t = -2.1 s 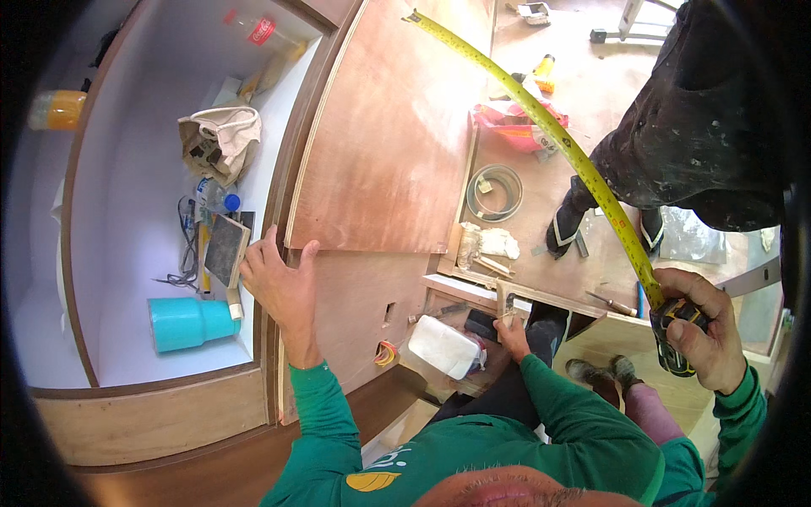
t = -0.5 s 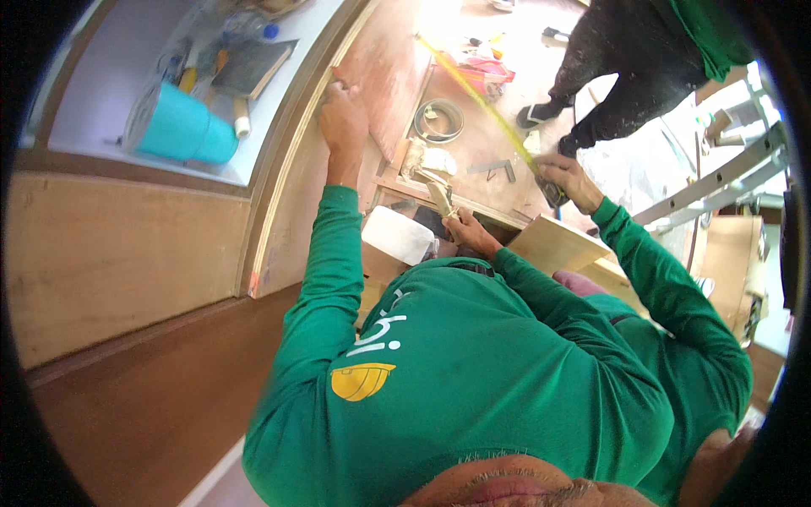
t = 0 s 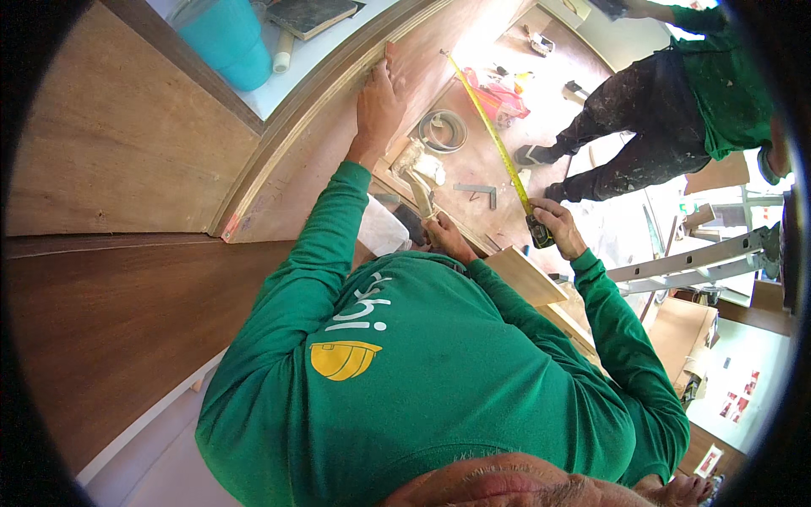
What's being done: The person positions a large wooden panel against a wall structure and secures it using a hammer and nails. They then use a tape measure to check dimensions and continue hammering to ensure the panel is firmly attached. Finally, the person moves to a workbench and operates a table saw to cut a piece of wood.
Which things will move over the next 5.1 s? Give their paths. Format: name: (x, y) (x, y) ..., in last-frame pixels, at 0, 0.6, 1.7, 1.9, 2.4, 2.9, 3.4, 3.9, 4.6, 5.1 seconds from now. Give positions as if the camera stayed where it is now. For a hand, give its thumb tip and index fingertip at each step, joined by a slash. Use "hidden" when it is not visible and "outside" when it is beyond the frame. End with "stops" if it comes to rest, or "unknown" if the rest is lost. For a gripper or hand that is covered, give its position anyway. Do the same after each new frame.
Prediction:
large plywood panel: (428, 57) (438, 62) (446, 59) (443, 60) (430, 59) (438, 57) (441, 51) (443, 52) (451, 43) (488, 25)
small wooden hand plane: (422, 199) (429, 209) (428, 222) (428, 225) (425, 224) (426, 224) (424, 223) (423, 223) (496, 56) (496, 31)
left hand: (401, 80)/(386, 62) (409, 90)/(383, 50) (410, 75)/(399, 30) (410, 78)/(398, 32) (408, 75)/(396, 30) (409, 75)/(398, 28) (409, 77)/(397, 30) (408, 77)/(396, 32) (422, 63)/(413, 38) (450, 81)/(446, 50)
right hand: (424, 222)/(425, 227) (429, 227)/(429, 230) (428, 238)/(425, 243) (429, 238)/(426, 245) (426, 237)/(423, 242) (428, 238)/(425, 243) (426, 238)/(425, 243) (426, 238)/(422, 242) (484, 67)/(479, 70) (473, 41)/(475, 53)

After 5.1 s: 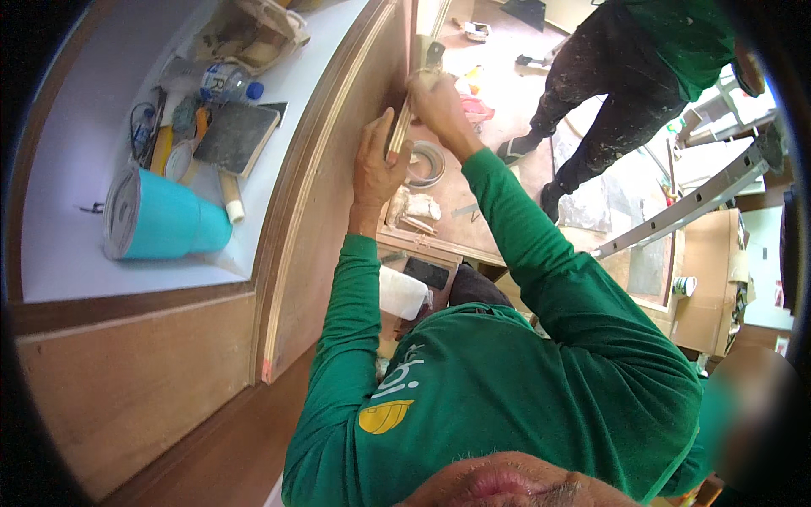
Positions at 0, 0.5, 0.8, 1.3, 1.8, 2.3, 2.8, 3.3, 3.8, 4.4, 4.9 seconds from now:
large plywood panel: (418, 51) (422, 75) (424, 78) (425, 84) (421, 87) (418, 98) (411, 89) (402, 64) (414, 80) (412, 102) (403, 109)
small wooden hand plane: (430, 61) (452, 16) (452, 21) (453, 28) (453, 36) (445, 74) (382, 139) (441, 234) (387, 90) (384, 105) (379, 91)
left hand: (407, 140)/(389, 110) (418, 147)/(411, 126) (415, 156)/(406, 129) (420, 159)/(415, 128) (423, 159)/(419, 120) (426, 148)/(419, 120) (415, 153)/(410, 134) (382, 138)/(370, 129) (360, 171)/(346, 155) (342, 146)/(342, 116) (333, 112)/(331, 83)
right hand: (411, 83)/(418, 93) (432, 46)/(444, 40) outside outside/(459, 4) (443, 37)/(448, 54) (428, 83)/(440, 105) (374, 178)/(397, 172) (430, 268)/(443, 251) (368, 124)/(373, 101) (368, 119)/(358, 114) (362, 113)/(354, 105)

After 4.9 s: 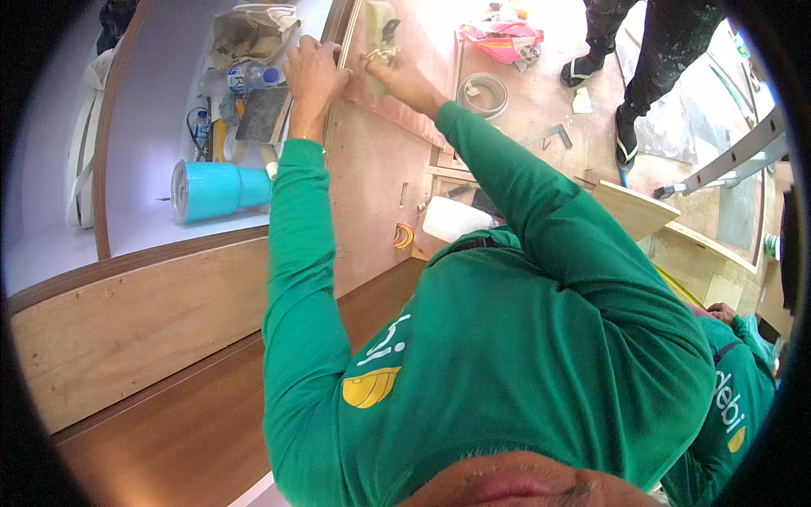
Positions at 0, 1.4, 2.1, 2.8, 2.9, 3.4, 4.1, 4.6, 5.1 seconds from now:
large plywood panel: (412, 51) (412, 51) (412, 51) (412, 51) (412, 51) (412, 51) (419, 25) (388, 55) (373, 51)
small wooden hand plane: (381, 41) (386, 53) (389, 48) (417, 83) (432, 86) (560, 191) (525, 206) (538, 206) (550, 202)
left hand: (346, 71)/(336, 48) (301, 104)/(287, 101) (341, 106)/(320, 93) (427, 111)/(432, 92) (438, 114)/(444, 104) (533, 218)/(543, 218) outside outside outside
right hand: (368, 65)/(367, 59) (370, 67)/(364, 70) (372, 66)/(369, 71) (428, 119)/(446, 101) (440, 127)/(457, 107) (549, 204)/(555, 212) (517, 223)/(527, 223) (528, 218)/(535, 218) (542, 212)/(547, 213)

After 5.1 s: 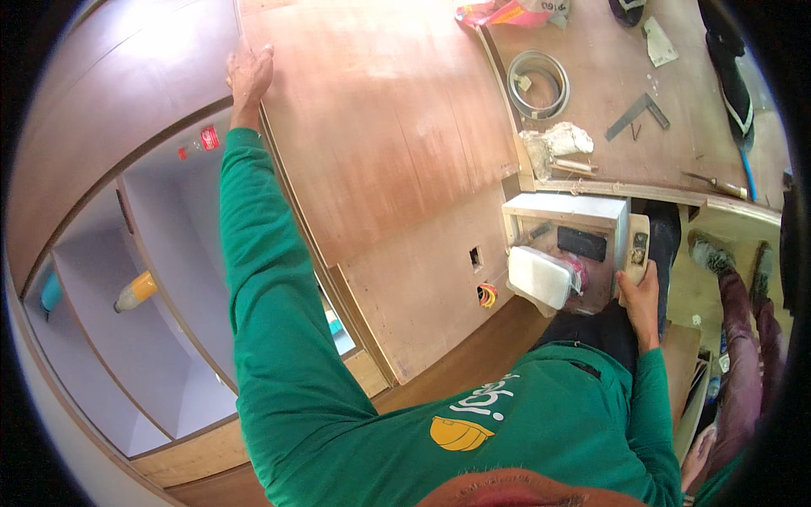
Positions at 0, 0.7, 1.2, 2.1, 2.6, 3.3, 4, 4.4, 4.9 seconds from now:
large plywood panel: (378, 120) (373, 141) (388, 174) stops
small wooden hand plane: (636, 251) (644, 244) (631, 240) (627, 244) (627, 272) (644, 132) (592, 141) (596, 125) (596, 125)
left hand: (271, 48)/(244, 41) (246, 40)/(218, 39) (506, 251)/(500, 239) (434, 220)/(427, 212) (453, 298)/(441, 276) (402, 275)/(394, 270) (411, 273)/(404, 268) (415, 277)/(409, 270) (419, 274)/(412, 269)
right hand: (622, 272)/(632, 267) (632, 268)/(641, 261) (619, 253)/(629, 248) (616, 263)/(625, 255) (623, 287)/(633, 288) (647, 164)/(648, 154) (620, 160)/(622, 135) (570, 21)/outside (570, 43)/(571, 40)

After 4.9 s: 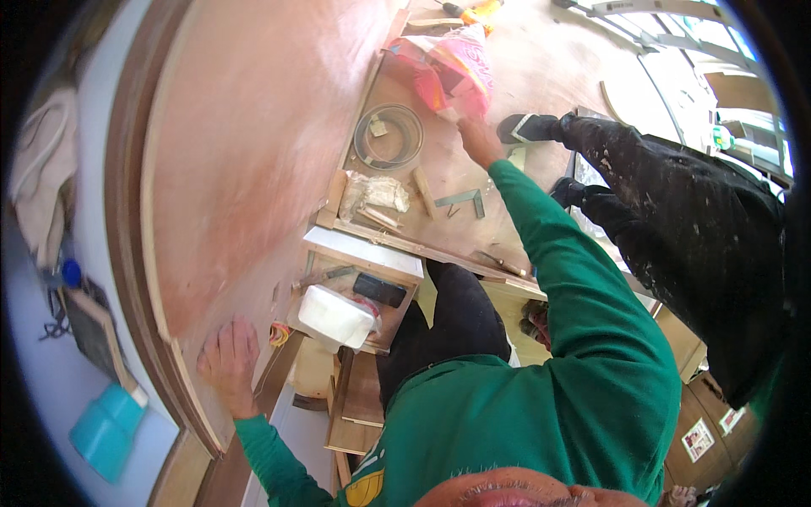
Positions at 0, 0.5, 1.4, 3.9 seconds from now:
large plywood panel: (260, 146) (260, 146) (260, 146) (323, 141)
left hand: (241, 324)/(236, 318) (295, 357)/(290, 353) (351, 355)/(354, 353) (327, 197)/(322, 200)
right hand: (462, 131)/(463, 128) outside (494, 321)/(497, 313) unknown

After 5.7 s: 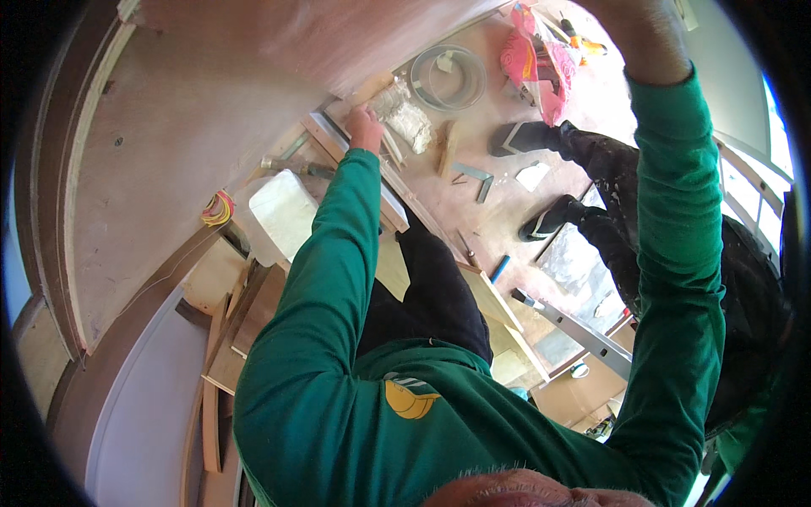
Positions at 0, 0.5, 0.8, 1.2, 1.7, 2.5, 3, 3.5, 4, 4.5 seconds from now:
large plywood panel: (310, 35) (320, 25) (332, 12) outside outside outside outside outside outside outside
small metal nails: hidden hidden hidden (311, 113) (230, 59) (238, 48) (223, 68) (189, 75) (168, 83) (192, 60)
left hand: (371, 113)/(370, 112) (383, 104)/(373, 111) (391, 107)/(377, 114) (329, 107)/(301, 106) (242, 53)/(234, 83) (248, 53)/(258, 49) (235, 70)/(244, 63) (212, 55)/(214, 79) (195, 60)/(192, 92) (225, 40)/(231, 73)

